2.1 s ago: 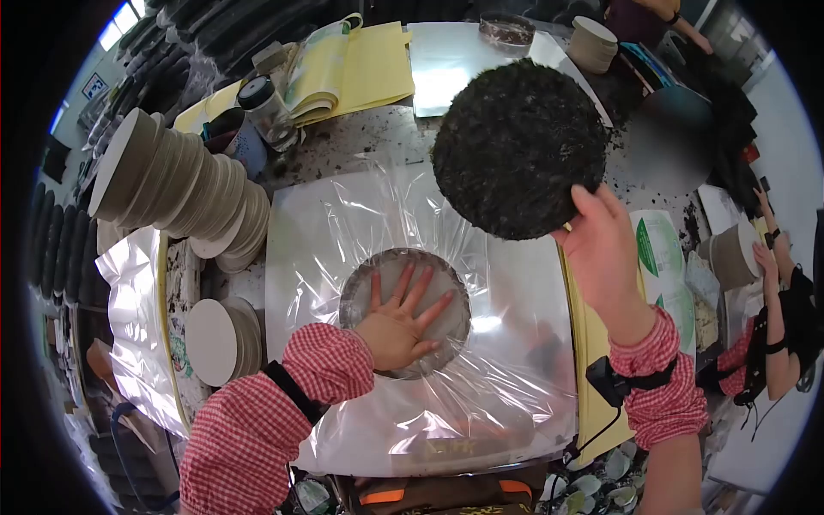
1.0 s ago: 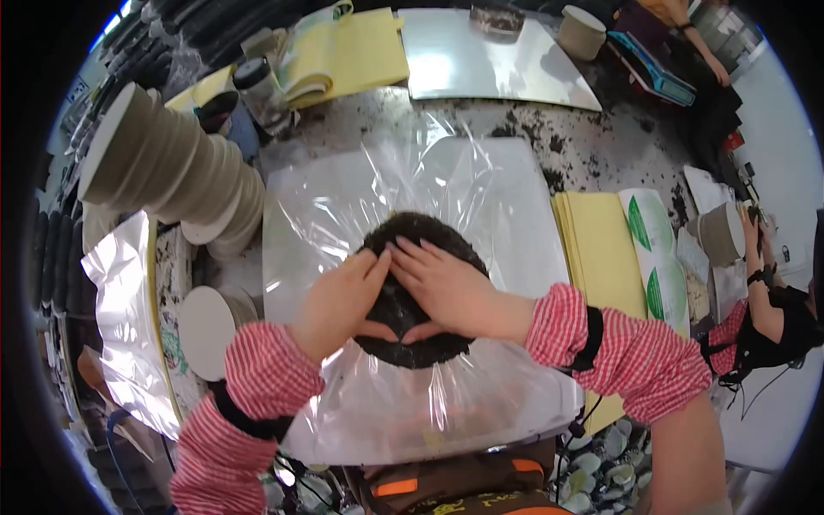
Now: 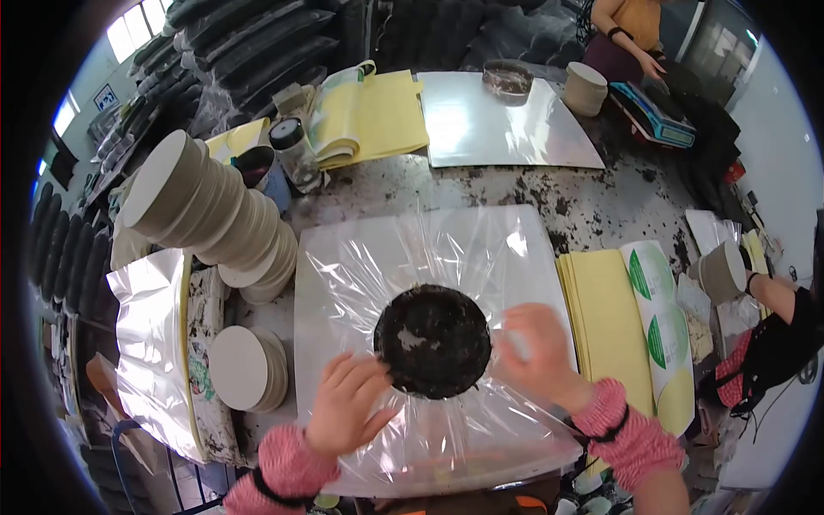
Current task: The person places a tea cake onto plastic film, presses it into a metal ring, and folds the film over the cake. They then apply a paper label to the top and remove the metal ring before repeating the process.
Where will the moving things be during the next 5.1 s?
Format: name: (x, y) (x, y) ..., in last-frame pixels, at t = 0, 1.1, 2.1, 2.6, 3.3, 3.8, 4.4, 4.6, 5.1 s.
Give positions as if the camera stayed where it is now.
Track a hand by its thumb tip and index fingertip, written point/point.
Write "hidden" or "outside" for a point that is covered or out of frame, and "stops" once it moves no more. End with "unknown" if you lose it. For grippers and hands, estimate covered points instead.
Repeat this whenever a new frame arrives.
metal ring: (433, 342) (433, 342) (433, 342) (433, 342) (433, 342) (433, 342) (433, 342) (422, 361) (428, 434)
dark round tea cake: (433, 341) (433, 341) (433, 341) (433, 341) (433, 341) (433, 341) (433, 341) (433, 341) outside
clear plastic film: (433, 342) (413, 340) (410, 353) (420, 360) (435, 361) (418, 359) (418, 360) (418, 360) outside
round green label: hidden hidden hidden hidden (672, 335) (494, 352) (415, 365) (419, 366) outside
left hand: (401, 420)/(386, 392) (406, 383)/(387, 356) (446, 390)/(422, 330) (445, 390)/(423, 334) (451, 387)/(434, 330) (447, 389)/(428, 337) (365, 373)/(356, 337) (373, 379)/(364, 347) (408, 462)/(383, 433)
right hand: (502, 340)/(513, 324) (421, 384)/(425, 330) (433, 364)/(433, 353) (466, 329)/(469, 327) (661, 351)/(662, 347) (523, 389)/(527, 345) (388, 403)/(378, 342) (391, 405)/(376, 349) (376, 451)/(358, 430)

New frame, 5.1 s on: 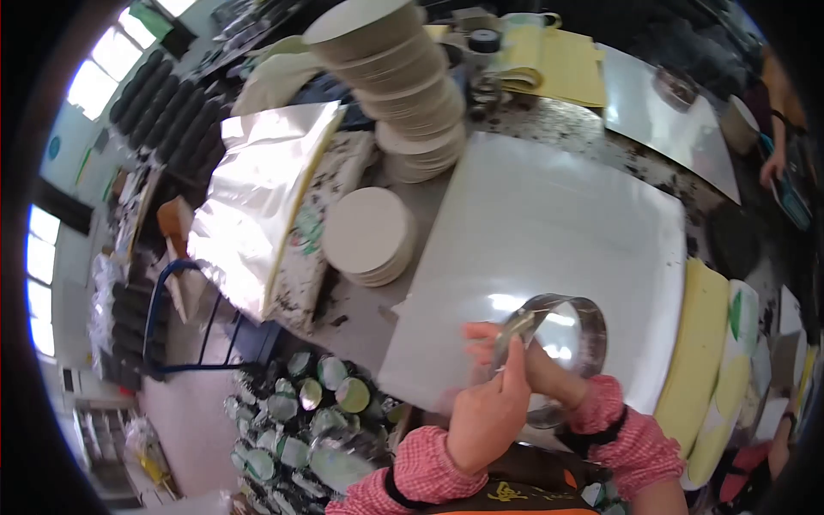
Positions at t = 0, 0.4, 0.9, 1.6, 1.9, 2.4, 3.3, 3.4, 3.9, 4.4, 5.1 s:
metal ring: (547, 360) (545, 350) (545, 350) (534, 379) (461, 412) (578, 282) stops
dark round tea cake: (734, 238) (734, 238) (734, 238) (734, 238) (734, 238) (734, 238) (723, 211) (734, 176) (612, 246) (577, 268) (564, 280)
clear plastic film: hidden hidden (534, 284) (550, 291) (563, 286) (600, 273) (600, 273) (585, 277) (566, 286) (566, 286) (558, 286)
cardboard disc: (364, 229) (364, 229) (364, 229) (364, 229) (364, 229) (365, 228) (579, 275) (571, 278) hidden hidden hidden
left hand: (517, 383)/(515, 340) (422, 317)/(402, 290) (407, 356)/(403, 341) (416, 381)/(417, 371) (420, 360)/(419, 350) (391, 273)/(389, 237) (581, 332)/(607, 285) (584, 327)/(612, 279) (577, 253)/(583, 226) (541, 260)/(551, 227) (522, 307)/(546, 252)
right hand: (482, 362)/(472, 334) (639, 317)/(650, 287) (610, 376)/(624, 322) (544, 431)/(563, 409) (490, 439)/(493, 396) (577, 458)/(579, 430) (715, 223)/(723, 205) (734, 212)/(741, 195) (635, 325)/(636, 294) (573, 293)/(583, 251) (544, 318)/(564, 250)

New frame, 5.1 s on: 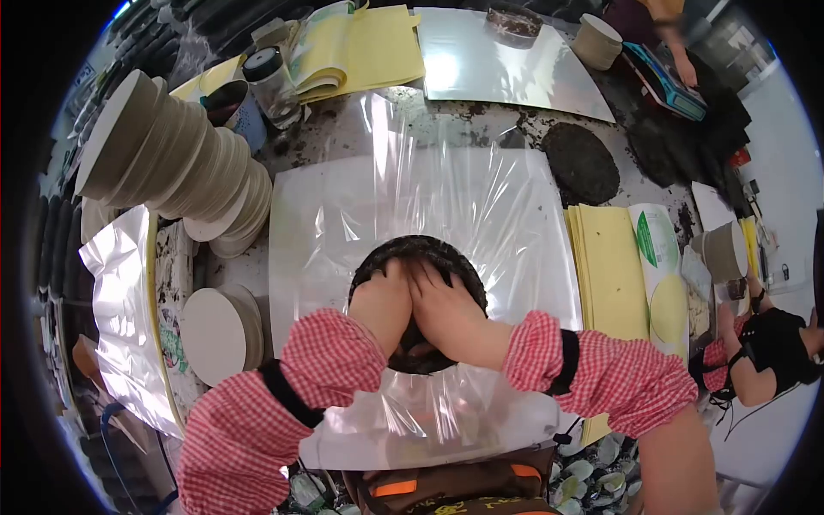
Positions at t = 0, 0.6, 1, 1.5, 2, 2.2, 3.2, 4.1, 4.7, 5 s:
clear plastic film: (417, 306) (428, 310) (428, 310) (433, 293) (444, 282) (433, 308) stops
round green label: (657, 237) (657, 237) (657, 237) (657, 237) (657, 237) (657, 237) (659, 241) (658, 240) (434, 318) (433, 317)
left hand: (388, 345)/(390, 277) (356, 366)/(340, 334) (290, 353)/(278, 322) (426, 343)/(403, 310) (442, 311)/(406, 263) (435, 316)/(430, 302) (460, 346)/(437, 281) (462, 341)/(439, 277) (456, 348)/(459, 303) (460, 351)/(460, 300)
right hand: (415, 348)/(406, 269) (526, 305)/(544, 274) (587, 295)/(587, 255) (447, 328)/(479, 267) (485, 258)/(461, 230) (468, 290)/(464, 290) (636, 256)/(642, 247) (644, 235)/(651, 234) (460, 374)/(475, 298) (431, 358)/(437, 267)

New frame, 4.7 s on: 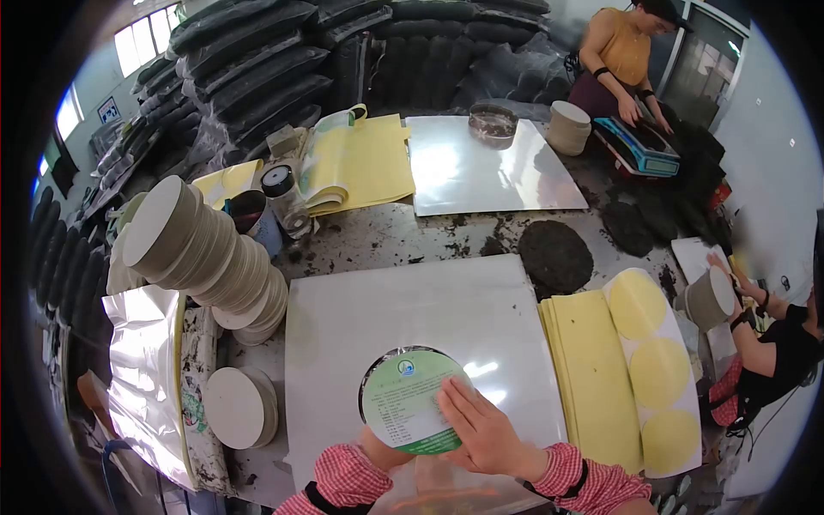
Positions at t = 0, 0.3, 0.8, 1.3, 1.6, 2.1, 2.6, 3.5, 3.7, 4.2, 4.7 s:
metal ring: (415, 399) (415, 399) (461, 424) (407, 462) (397, 461) (395, 459) (367, 453) (406, 398) stops
dark round tea cake: (555, 256) (555, 256) (555, 256) (555, 256) (555, 256) (555, 256) (555, 256) (553, 255) (559, 226) (435, 321) (399, 400)
clear plastic film: (415, 399) (414, 396) (406, 396) (331, 491) hidden hidden hidden hidden hidden hidden hidden
clear plastic film: hidden hidden hidden hidden (401, 412) (405, 408) (410, 405) (412, 395) stops
cardboard disc: (236, 407) (236, 407) (236, 407) (236, 407) (236, 407) (236, 407) (236, 407) (322, 384) (402, 395) (402, 412) hidden
left hand: (440, 427)/(441, 390) (440, 428)/(439, 388) (409, 437)/(414, 398) (362, 485)/(349, 462) (320, 512)/(314, 506) (317, 509)/(310, 500) (311, 513)/(310, 508) (326, 443)/(321, 424) (412, 443)/(416, 412) (391, 387)/(395, 358) (374, 398)/(364, 369)
right hand: (440, 445)/(450, 386) (412, 431)/(417, 363) (395, 433)/(380, 384) (388, 462)/(377, 449) (438, 499)/(429, 458) (435, 500)/(447, 480) (408, 502)/(407, 478) (550, 288)/(546, 255) (566, 271)/(569, 236) (479, 388)/(454, 361) (410, 404)/(410, 399)

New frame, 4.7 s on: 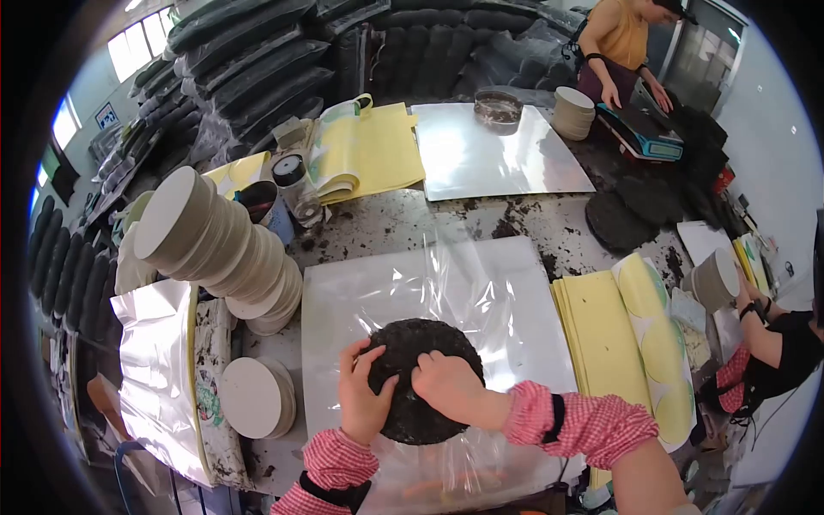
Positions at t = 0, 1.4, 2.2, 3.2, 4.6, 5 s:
round green label: hidden hidden hidden hidden (680, 408) (524, 374)
left hand: (395, 380)/(384, 352) (430, 420)/(421, 410) (428, 429)/(413, 406) (427, 384)/(407, 351) (450, 409)/(435, 360) (458, 409)/(444, 363)
right hand: (430, 385)/(429, 380) (450, 402)/(456, 395) (466, 420)/(484, 355) (432, 400)/(421, 384) (679, 423)/(685, 414) (524, 402)/(542, 353)

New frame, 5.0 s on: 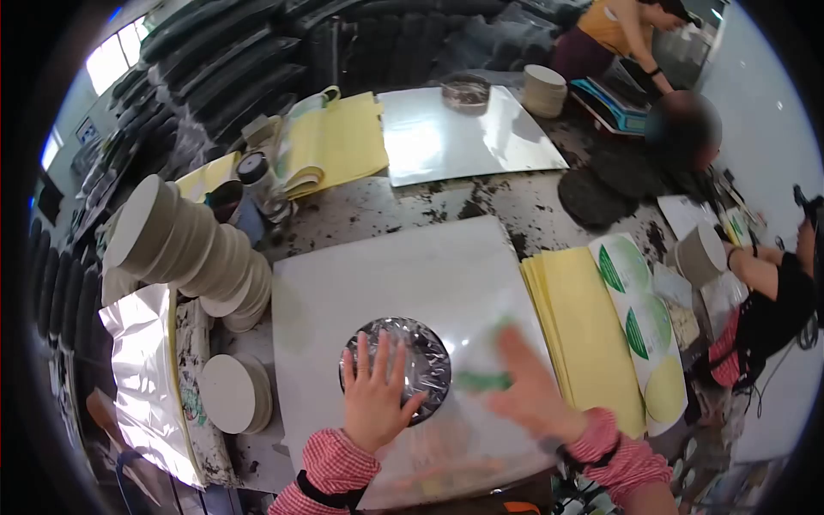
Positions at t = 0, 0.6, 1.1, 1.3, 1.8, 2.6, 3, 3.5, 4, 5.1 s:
metal ring: (395, 372) (395, 372) (454, 410) (396, 439) (389, 434) (366, 507) (400, 362) (391, 364) stops
dark round tea cake: (395, 372) (395, 372) (390, 375) (306, 487) hidden hidden hidden hidden hidden hidden
dark round tea cake: (595, 197) (595, 197) (595, 197) (595, 197) (595, 197) (595, 197) (595, 197) (595, 197) (592, 196) (453, 247)
clear plastic film: (395, 372) (395, 372) (388, 375) (306, 487) hidden hidden hidden hidden hidden hidden
clear plastic film: hidden hidden hidden hidden (385, 380) (386, 373) (397, 366) (408, 340) (408, 340) (401, 365)
round green label: (489, 358) (394, 375) (385, 376) (305, 487) hidden hidden hidden hidden hidden hidden
cardboard disc: (228, 393) (228, 393) (228, 393) (228, 393) (228, 393) (228, 393) (228, 393) (228, 393) (228, 393) (396, 365)
left hand: (424, 395)/(405, 348) (342, 388)/(317, 348) (420, 442)/(412, 402) (373, 477)/(348, 444) (323, 490)/(317, 480) (320, 480)/(316, 476) (323, 490)/(326, 485) unknown
right hand: (491, 387)/(507, 335) (373, 408)/(351, 363) (394, 391)/(399, 329) (346, 479)/(319, 449) (433, 474)/(420, 433) outside/(409, 471) (425, 434)/(429, 403) unknown

